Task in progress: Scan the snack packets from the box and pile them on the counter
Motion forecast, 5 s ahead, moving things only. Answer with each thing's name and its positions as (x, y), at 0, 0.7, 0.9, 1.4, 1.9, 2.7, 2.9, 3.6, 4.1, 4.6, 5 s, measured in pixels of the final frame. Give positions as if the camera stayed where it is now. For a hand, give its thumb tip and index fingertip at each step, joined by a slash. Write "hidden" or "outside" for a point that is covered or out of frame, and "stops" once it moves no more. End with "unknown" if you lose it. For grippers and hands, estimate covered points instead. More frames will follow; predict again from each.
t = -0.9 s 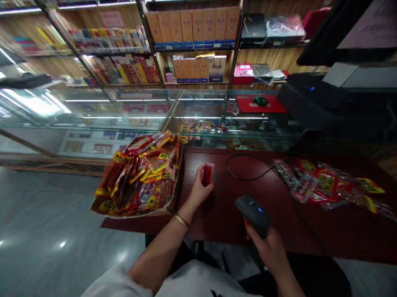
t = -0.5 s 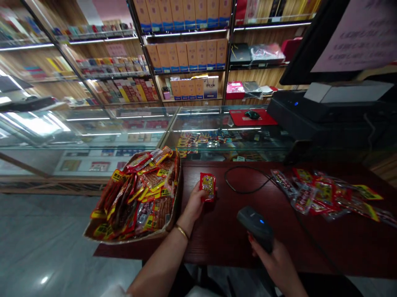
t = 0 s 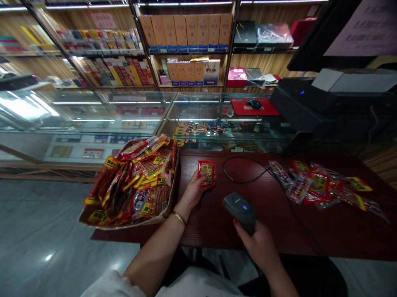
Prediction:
black barcode scanner: (240, 211) (244, 213) (243, 213) (281, 233) (259, 222) (253, 221) (256, 223) (248, 227) (249, 227) (245, 224) (245, 228)
small red snack packet: (207, 172) (204, 172) (207, 172) (283, 180) (301, 183) stops
yellow-edged spicy strip packet: (159, 200) (159, 200) (159, 200) hidden hidden (155, 192) (191, 200) (197, 189) (198, 183) (201, 180) (208, 185)
left hand: (208, 177)/(206, 167) (206, 175)/(205, 167) (205, 173)/(205, 166) (285, 184)/(286, 179) (187, 190)/(191, 182) (151, 195)/(150, 192) (191, 190)/(192, 187) (200, 191)/(208, 184) (198, 185)/(200, 181) (198, 182)/(208, 180) (206, 201)/(215, 188)
right hand: (236, 221)/(235, 222) (237, 223)/(236, 228) (235, 222)/(234, 226) (273, 239)/(267, 236) (249, 234)/(248, 233) (243, 233)/(243, 237) (245, 235)/(245, 238) (241, 240)/(239, 235) (243, 240)/(240, 238) (239, 237)/(237, 232) (246, 241)/(242, 226)

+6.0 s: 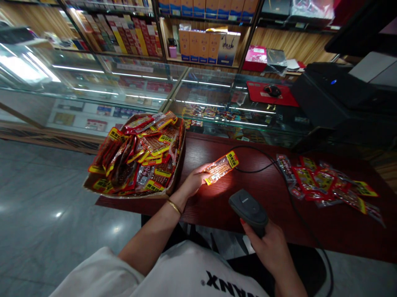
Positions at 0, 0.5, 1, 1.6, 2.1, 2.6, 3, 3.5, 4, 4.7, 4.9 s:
black barcode scanner: (249, 211) (263, 215) (273, 225) (247, 211) (261, 213) (243, 215) (237, 215) (239, 217) (269, 227) (238, 212) (239, 211)
yellow-edged spicy strip packet: (221, 168) (238, 172) (301, 175) stops
yellow-edged spicy strip packet: hidden hidden hidden (165, 171) (194, 179) (202, 178) (207, 178) (209, 177) (299, 180) (327, 218) (327, 218)
slim clear snack packet: hidden hidden hidden hidden hidden (164, 176) (164, 176) (164, 176) (164, 176) (164, 176) (147, 172)
left hand: (213, 175)/(216, 166) (234, 172)/(234, 168) (263, 176)/(265, 170) (159, 171)/(157, 173) (181, 175)/(178, 173) unknown
right hand: (244, 222)/(242, 216) (259, 225)/(255, 219) (265, 233)/(262, 227) (242, 224)/(240, 218) (251, 224)/(250, 219) (238, 226)/(235, 222) (231, 225)/(228, 221) (236, 226)/(233, 223) (263, 236)/(258, 230) (232, 222)/(229, 217) (233, 223)/(230, 217)

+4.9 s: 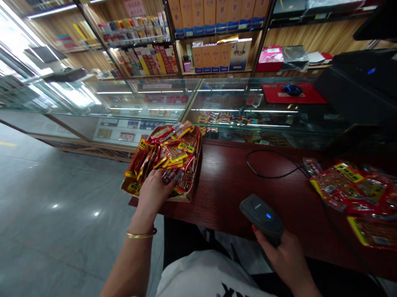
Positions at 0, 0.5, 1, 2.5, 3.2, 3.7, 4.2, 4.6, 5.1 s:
black barcode scanner: (262, 218) (275, 223) (267, 223) (299, 234) (263, 218) (276, 224) (266, 224) stops
slim clear snack packet: (170, 176) (212, 172) (237, 174) (368, 219) stops
slim clear snack packet: hidden hidden (178, 179) (178, 179) (172, 178) (232, 177) (236, 174) stops
left hand: (173, 180)/(167, 173) (199, 174)/(204, 163) (229, 174)/(227, 165) (283, 183)/(287, 178) (173, 183)/(172, 180) (227, 193)/(231, 182) (228, 181)/(234, 174) (230, 182)/(236, 175) (234, 179)/(237, 174)
right hand: (255, 229)/(253, 224) (266, 234)/(263, 229) (263, 234)/(260, 227) (294, 244)/(289, 237) (258, 230)/(255, 225) (269, 234)/(266, 228) (264, 235)/(261, 226) (263, 236)/(261, 228) (269, 238)/(265, 228)

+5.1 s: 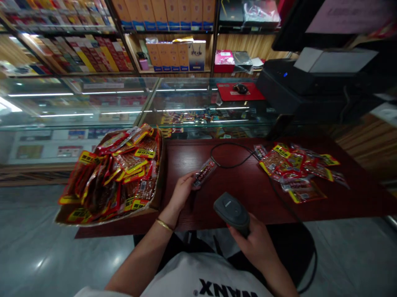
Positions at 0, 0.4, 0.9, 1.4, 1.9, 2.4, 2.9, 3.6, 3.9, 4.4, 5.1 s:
black barcode scanner: (232, 213) (247, 217) (240, 213) (227, 212) (231, 211) (241, 213) (229, 214) (237, 210) (246, 212) (235, 209) (230, 210)
slim clear snack packet: (204, 173) (272, 161) (289, 161) (289, 161) (289, 161) (289, 161) (289, 161) (289, 161) hidden hidden hidden
yellow-edged spicy strip packet: (129, 161) (129, 161) (129, 161) (129, 161) (123, 176) (201, 178) (204, 177) (219, 169) (282, 155) (303, 161) (303, 161)
left hand: (198, 178)/(202, 172) (265, 164)/(271, 162) (189, 178)/(195, 171) (131, 176)/(126, 158) (115, 187)/(120, 177) (197, 187)/(194, 177) (191, 184)/(195, 179) (209, 175)/(209, 170) (276, 159)/(275, 151) (152, 177)/(155, 170) (120, 174)/(125, 165)
right hand: (232, 224)/(230, 216) (248, 228)/(244, 220) (237, 223)/(235, 216) (223, 223)/(222, 215) (227, 221)/(226, 214) (237, 225)/(235, 220) (227, 225)/(224, 219) (238, 221)/(234, 217) (246, 224)/(241, 218) (232, 219)/(231, 216) (226, 221)/(226, 218)

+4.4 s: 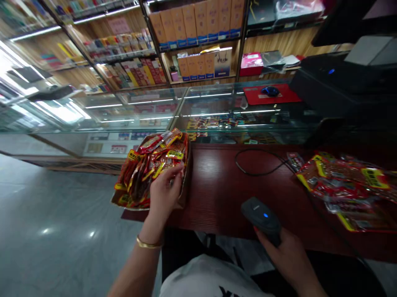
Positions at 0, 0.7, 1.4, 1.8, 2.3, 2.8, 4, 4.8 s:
black barcode scanner: (261, 219) (255, 219) (263, 221) (256, 222) (255, 223) (258, 223) (281, 227) (251, 217)
yellow-edged spicy strip packet: (159, 164) (156, 166) (225, 183) (227, 180) (224, 177) (223, 179) (350, 162) (335, 152)
left hand: (181, 176)/(184, 169) (156, 170)/(160, 163) (217, 188)/(218, 180) (216, 188)/(221, 184) (212, 184)/(216, 180) (211, 185)/(217, 182) (319, 165)/(321, 158) (166, 178)/(171, 168)
right hand: (257, 230)/(256, 226) (251, 230)/(251, 226) (259, 233)/(256, 228) (253, 233)/(250, 229) (253, 233)/(251, 231) (256, 234)/(254, 230) (279, 238)/(274, 230) (246, 229)/(245, 225)

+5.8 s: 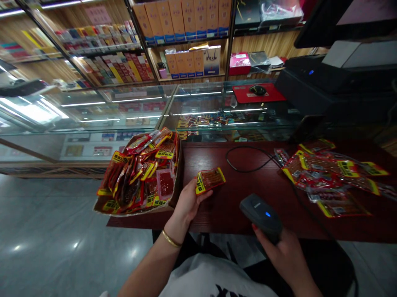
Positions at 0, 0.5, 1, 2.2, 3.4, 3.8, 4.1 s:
black barcode scanner: (261, 216) (260, 217) (257, 215) (255, 214) (263, 214) (274, 221) (262, 217)
yellow-edged spicy strip packet: (210, 180) (216, 180) (218, 190) (214, 181) (242, 181) (313, 153) (313, 153)
left hand: (199, 177)/(205, 176) (206, 186)/(206, 182) (206, 192)/(211, 186) (214, 188)/(214, 176) (242, 184)/(241, 172) (299, 169)/(299, 161) (225, 178)/(228, 171)
right hand: (255, 228)/(253, 223) (255, 228)/(253, 223) (252, 226)/(250, 222) (251, 226)/(249, 222) (263, 226)/(258, 219) (273, 230)/(269, 224) (258, 227)/(255, 223)

